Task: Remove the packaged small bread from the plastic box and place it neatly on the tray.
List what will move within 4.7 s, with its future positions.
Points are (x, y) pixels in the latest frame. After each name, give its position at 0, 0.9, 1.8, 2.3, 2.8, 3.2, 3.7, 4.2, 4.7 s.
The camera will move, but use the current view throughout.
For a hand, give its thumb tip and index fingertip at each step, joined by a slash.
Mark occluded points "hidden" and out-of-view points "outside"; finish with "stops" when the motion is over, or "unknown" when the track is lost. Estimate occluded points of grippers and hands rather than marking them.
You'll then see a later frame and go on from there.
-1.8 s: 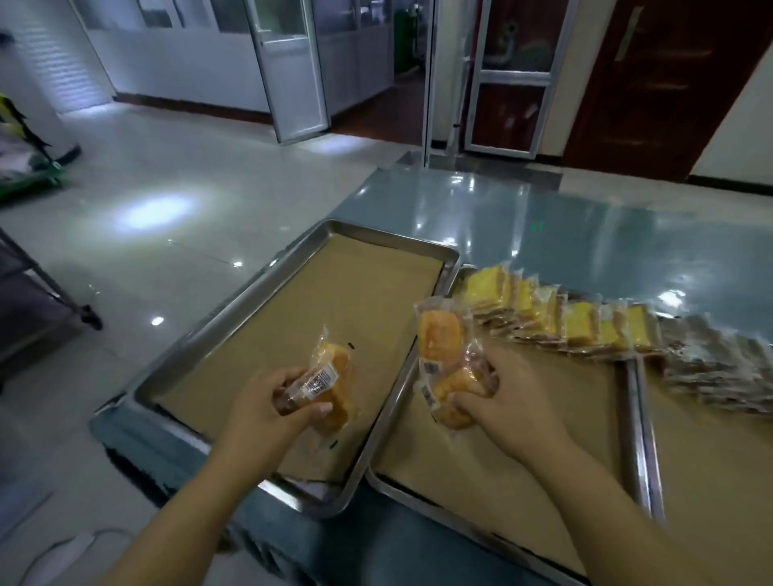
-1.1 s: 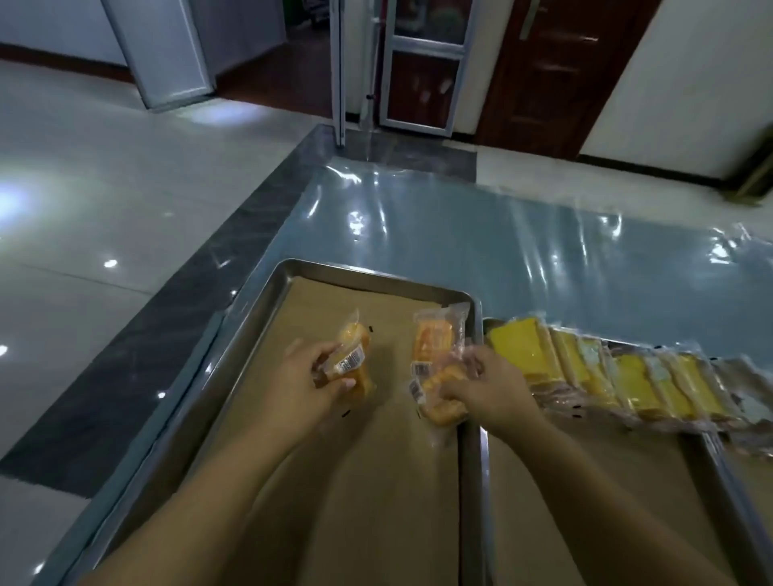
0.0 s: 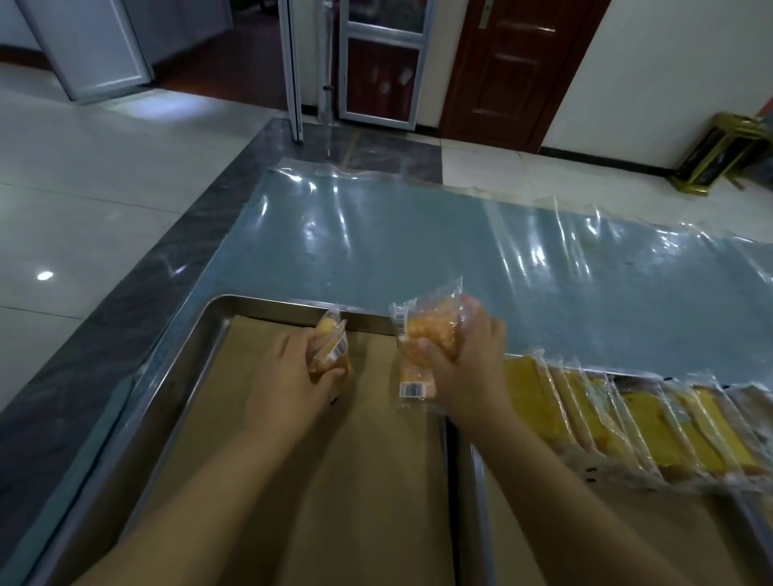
bunch of wrapped small breads: (330, 348) (362, 329) (359, 338) stops
bunch of wrapped small breads: (428, 348) (408, 348) (410, 358) stops
left hand: (342, 366)/(319, 335) (378, 359)/(355, 326) (434, 546)/(436, 493) outside unknown
right hand: (417, 340)/(452, 299) (381, 360)/(426, 348) (579, 529)/(581, 480) outside unknown

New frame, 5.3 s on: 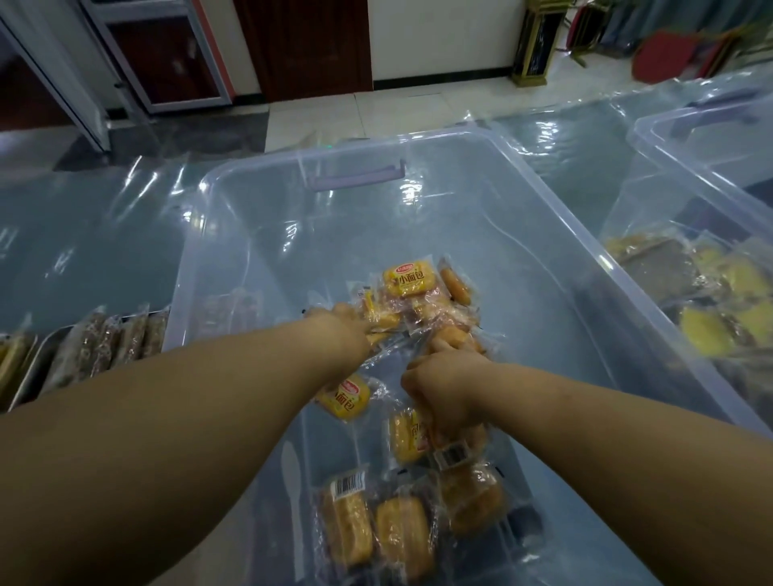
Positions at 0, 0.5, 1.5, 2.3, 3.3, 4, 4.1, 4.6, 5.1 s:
bunch of wrapped small breads: (343, 391) (346, 371) (201, 256) outside outside outside outside outside outside
bunch of wrapped small breads: (432, 435) (445, 405) (421, 245) outside outside outside outside outside outside
left hand: (327, 381)/(357, 347) (327, 341)/(322, 320) (184, 265)/(171, 230) outside outside outside outside outside outside
right hand: (430, 417)/(415, 400) (433, 404)/(422, 348) (398, 232)/(437, 128) outside outside outside outside outside outside

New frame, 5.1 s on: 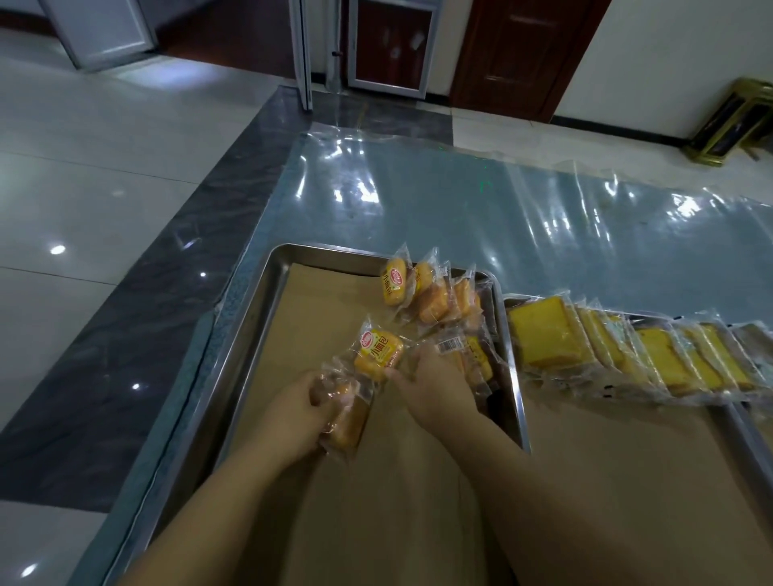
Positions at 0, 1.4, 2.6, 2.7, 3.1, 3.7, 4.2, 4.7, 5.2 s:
bunch of wrapped small breads: (360, 384) (401, 366) (412, 355) stops
left hand: (348, 394)/(341, 378) (387, 378)/(375, 340) (646, 572)/(644, 552) outside outside outside outside outside outside
right hand: (388, 368)/(408, 358) (436, 375)/(446, 353) outside outside outside outside outside outside outside

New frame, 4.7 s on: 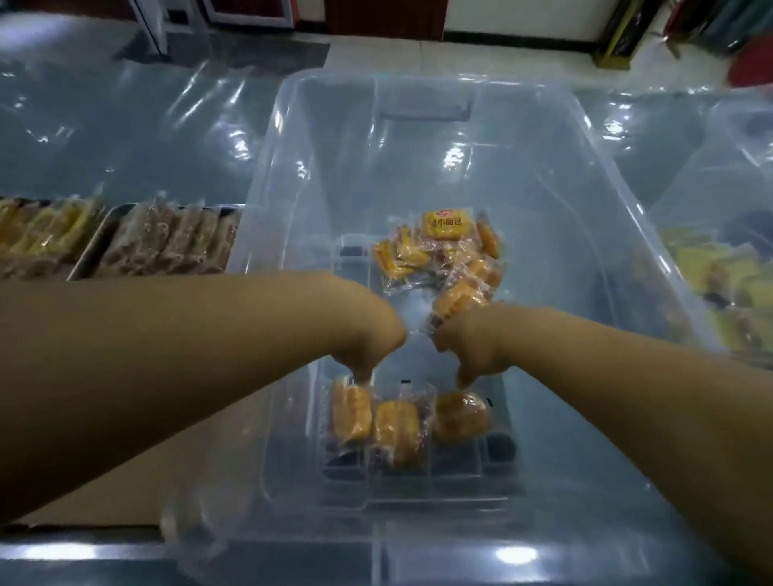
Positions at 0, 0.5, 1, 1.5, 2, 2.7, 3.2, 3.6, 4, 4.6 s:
bunch of wrapped small breads: (374, 420) (377, 426) (387, 431) (382, 397) (367, 357) (298, 228) hidden hidden outside outside
bunch of wrapped small breads: (461, 414) (467, 428) (476, 357) (473, 351) (471, 350) (455, 204) hidden outside outside outside
left hand: (373, 373)/(391, 342) (360, 385)/(364, 382) (417, 431)/(413, 398) (410, 391)/(442, 331) (390, 347)/(390, 321) (342, 248)/(299, 167) unknown
right hand: (456, 382)/(433, 342) (474, 398)/(465, 391) (480, 330)/(478, 327) (490, 334)/(492, 316) (478, 345)/(483, 328) (502, 218)/(501, 213) unknown

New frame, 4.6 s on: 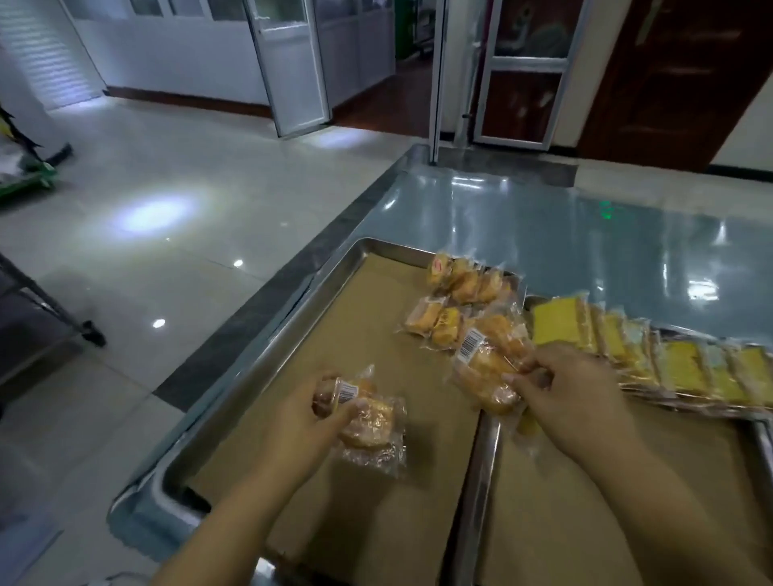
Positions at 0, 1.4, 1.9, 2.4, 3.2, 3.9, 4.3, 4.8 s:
bunch of wrapped small breads: (362, 419) (403, 273) (414, 265) (407, 269) stops
bunch of wrapped small breads: (492, 360) (444, 289) (444, 288) (394, 268) (382, 305) (383, 316) (388, 299) (389, 295)
left hand: (362, 403)/(348, 378) (398, 288)/(395, 266) (419, 277)/(419, 255) (375, 262)/(380, 245) (383, 314)/(388, 278) (373, 303)/(384, 281) (376, 316)/(379, 274) (374, 309)/(378, 279)
right hand: (505, 381)/(519, 384) (448, 295)/(444, 285) (444, 294)/(444, 288) (391, 273)/(400, 268) (386, 308)/(385, 287) (395, 321)/(391, 287) (402, 312)/(411, 287) (417, 313)/(427, 293)

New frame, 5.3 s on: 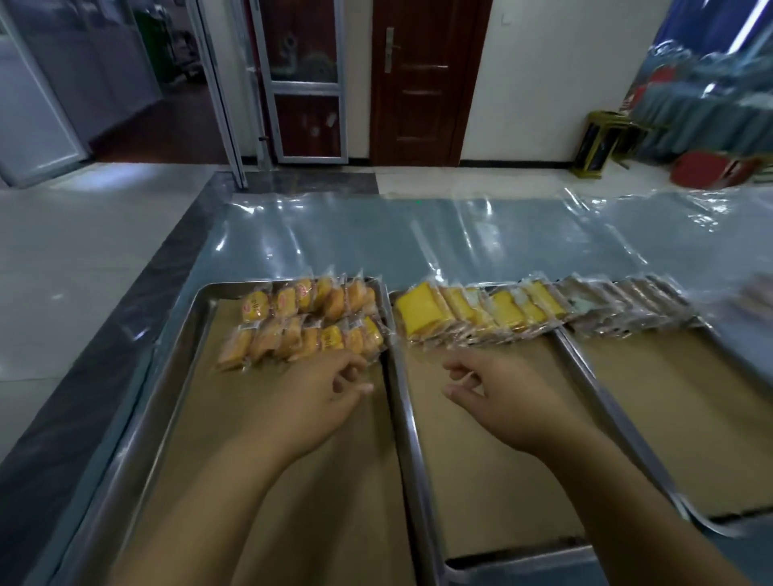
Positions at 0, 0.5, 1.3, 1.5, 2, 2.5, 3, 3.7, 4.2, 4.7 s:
left hand: (372, 384)/(373, 361) (758, 473)/(732, 448) outside outside outside outside/(771, 269) outside/(764, 287) outside/(749, 273) outside outside
right hand: (442, 385)/(437, 360) outside outside outside outside outside outside outside outside outside

